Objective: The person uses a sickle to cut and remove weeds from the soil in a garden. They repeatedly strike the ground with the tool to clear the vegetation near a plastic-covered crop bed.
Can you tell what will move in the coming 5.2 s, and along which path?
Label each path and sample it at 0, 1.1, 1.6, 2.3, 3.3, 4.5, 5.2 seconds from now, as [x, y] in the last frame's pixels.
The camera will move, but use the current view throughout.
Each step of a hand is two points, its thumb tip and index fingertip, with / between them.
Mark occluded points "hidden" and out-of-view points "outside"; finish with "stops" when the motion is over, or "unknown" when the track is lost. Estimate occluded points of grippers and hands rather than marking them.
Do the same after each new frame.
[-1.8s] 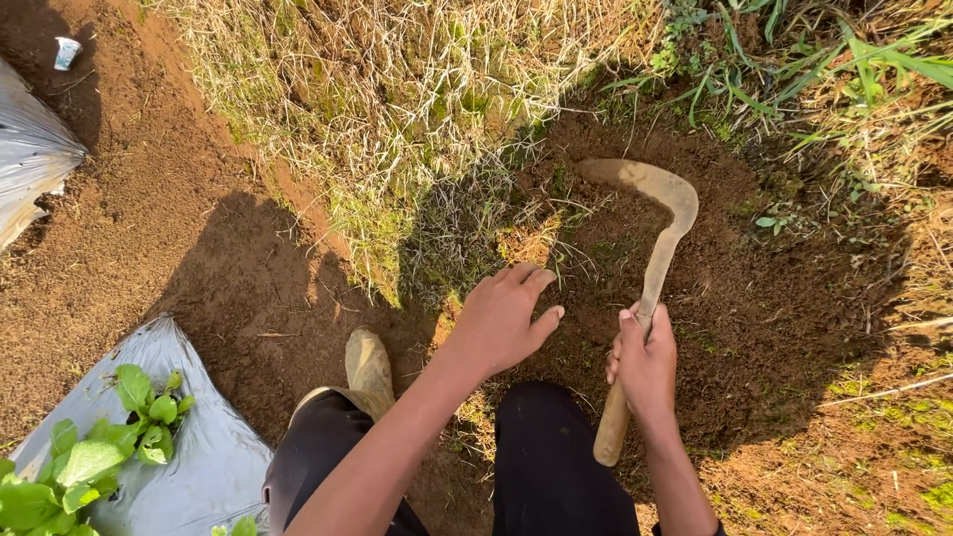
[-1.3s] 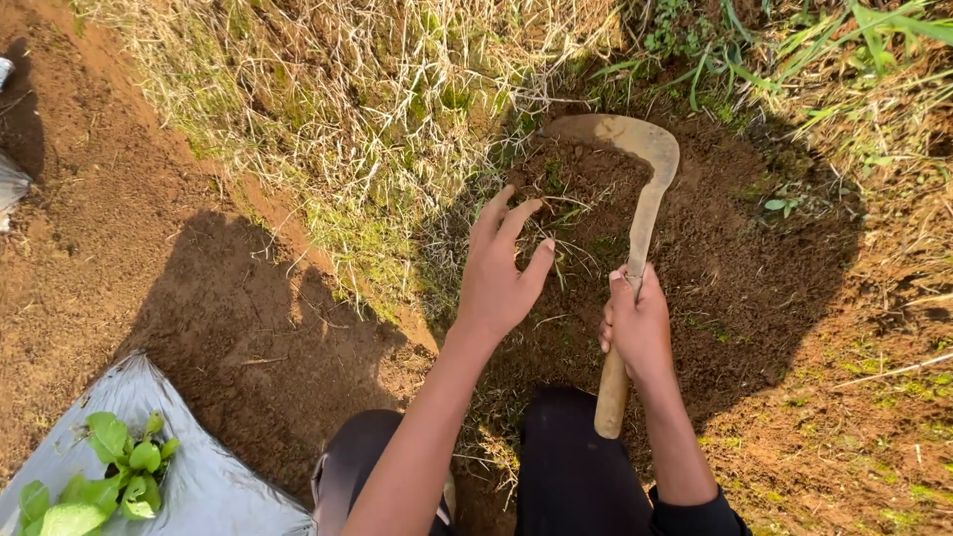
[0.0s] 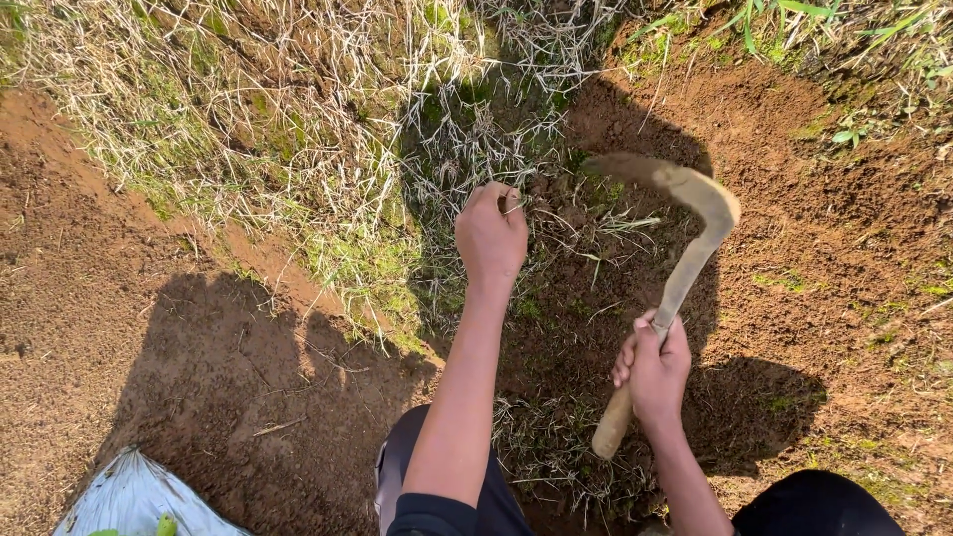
sickle with wooden handle: [683, 274] [666, 213] [657, 231] [651, 206] [673, 249] [646, 258] [639, 240]
left hand: [513, 195]/[517, 203] [515, 204]/[519, 210] [515, 205]/[519, 210] [517, 204]/[519, 209] [518, 219]/[521, 228] [512, 230]/[513, 240] [519, 229]/[517, 241]
right hand: [642, 323]/[636, 321] [630, 263]/[626, 261] [627, 275]/[623, 274] [611, 258]/[605, 256] [630, 298]/[625, 296] [613, 304]/[611, 302] [606, 289]/[599, 288]

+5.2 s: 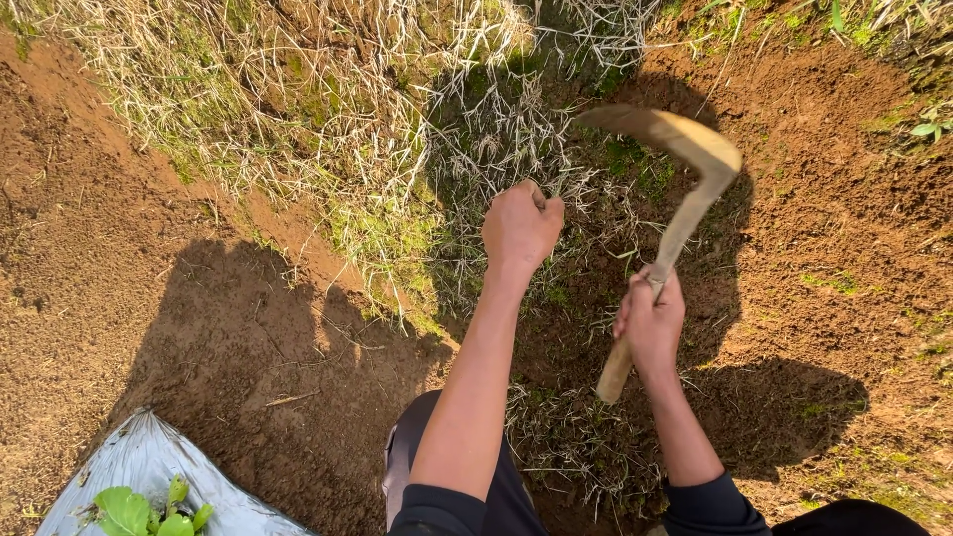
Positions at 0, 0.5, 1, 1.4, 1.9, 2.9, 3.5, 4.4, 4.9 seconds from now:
sickle with wooden handle: [681, 229] [667, 246] [675, 258] [670, 256] [654, 272] [622, 296] [648, 288] [649, 301] [628, 287]
left hand: [555, 211]/[552, 223] [554, 211]/[554, 225] [555, 214]/[553, 231] [553, 214]/[552, 231] [546, 207]/[543, 224] [550, 177]/[541, 197] [547, 203]/[498, 191] [522, 224]/[519, 238] [521, 234]/[518, 248]
right hand: [641, 279]/[634, 277] [637, 295]/[633, 294] [643, 304]/[640, 305] [638, 308]/[633, 306] [624, 322]/[621, 322] [594, 350]/[590, 350] [613, 337]/[608, 337] [613, 355]/[611, 352] [610, 338]/[602, 335]

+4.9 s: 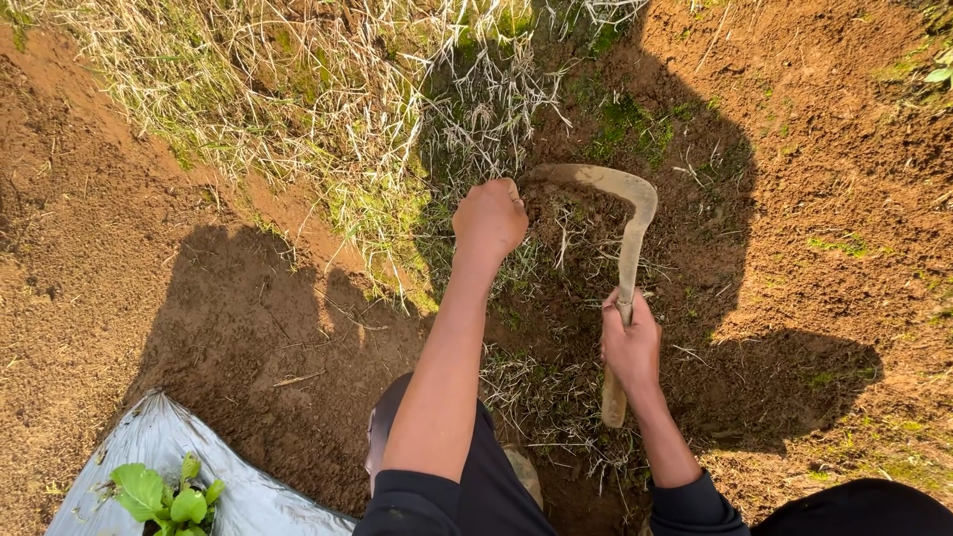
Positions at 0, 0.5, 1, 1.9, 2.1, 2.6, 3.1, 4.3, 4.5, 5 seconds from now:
sickle with wooden handle: [630, 256] [636, 271] [637, 272] [646, 278] [692, 261] [695, 262] [676, 260] [622, 295] [680, 268] [729, 108]
left hand: [519, 205]/[517, 220] [517, 236]/[517, 243] [536, 224]/[521, 242] [543, 222]/[530, 224] [547, 225]/[530, 221] [542, 224]/[532, 212] [540, 226]/[529, 218] [525, 242]/[510, 236] [538, 238]/[513, 232] [575, 209]/[546, 223]
right hand: [612, 309]/[603, 306] [611, 326]/[606, 325] [605, 328]/[602, 322] [622, 331]/[617, 322] [639, 317]/[639, 307] [644, 316]/[643, 304] [631, 316]/[626, 306] [608, 349]/[602, 344] [640, 324]/[639, 315] [818, 45]/[754, 80]

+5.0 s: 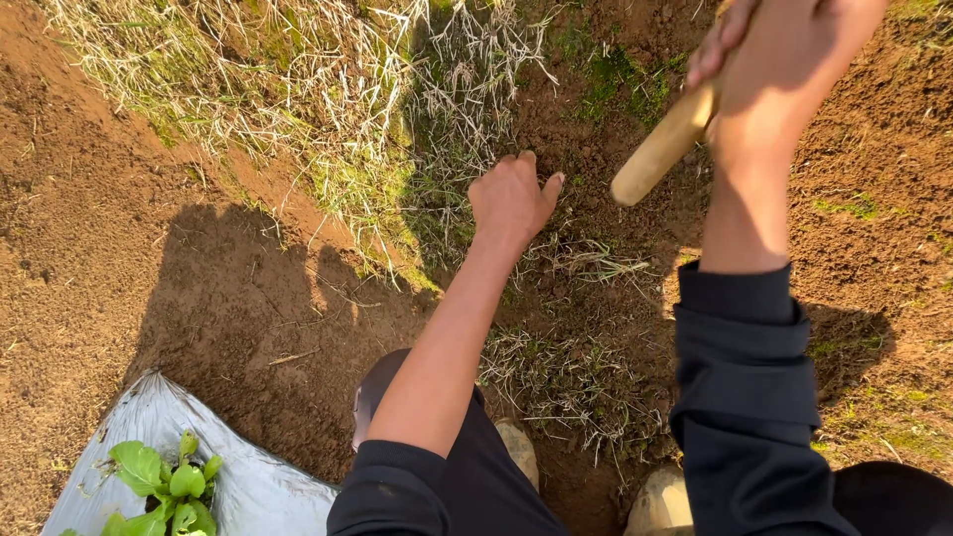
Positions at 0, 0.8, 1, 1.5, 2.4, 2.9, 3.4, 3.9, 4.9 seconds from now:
sickle with wooden handle: [715, 52] [679, 219] [690, 216] [655, 258] [691, 235] [717, 235] [672, 193] [603, 105] [607, 227]
left hand: [560, 175]/[529, 191] [535, 186]/[532, 204] [532, 188]/[527, 209] [530, 192]/[524, 213] [522, 233]/[506, 249] [542, 235]/[512, 220] [506, 182]/[479, 187] [500, 182]/[469, 167] [501, 169]/[464, 156]
right hand: outside/[744, 18] [663, 285]/[651, 281] [662, 284]/[655, 277] [657, 313]/[648, 311] [693, 293]/[683, 290] [697, 299]/[692, 296] [651, 259]/[647, 254] [586, 172]/[593, 177] [603, 272]/[599, 280]

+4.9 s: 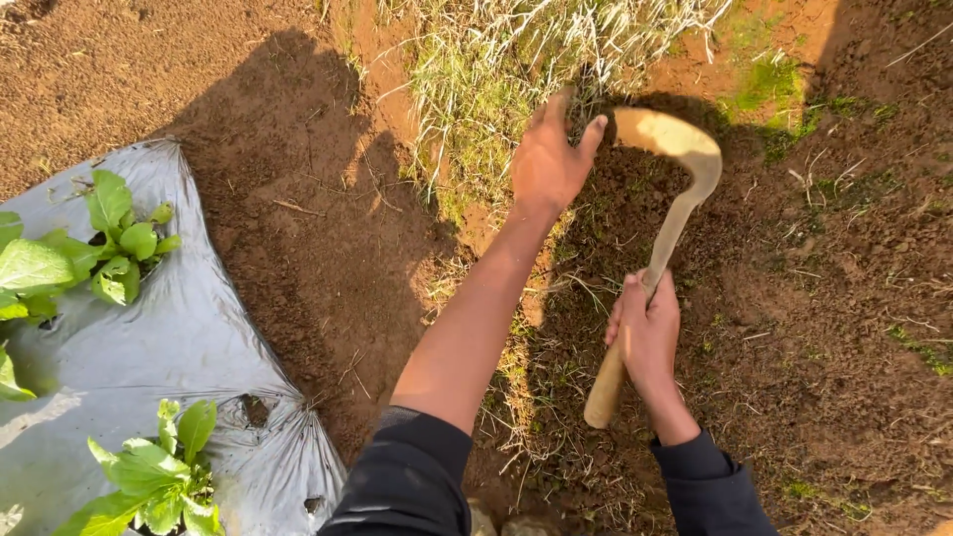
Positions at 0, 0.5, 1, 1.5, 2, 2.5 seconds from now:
sickle with wooden handle: [667, 238] [665, 254] [668, 267] [672, 270] [620, 293] [634, 282]
left hand: [602, 123]/[575, 95] [586, 161]/[573, 164] [573, 164]/[573, 176] [555, 182]/[556, 196] [531, 205]/[534, 214] [542, 215]/[540, 209]
right hand: [634, 281]/[625, 286] [629, 294]/[621, 296] [629, 309]/[622, 308] [641, 306]/[632, 312] [602, 339]/[594, 342] [612, 323]/[605, 327]

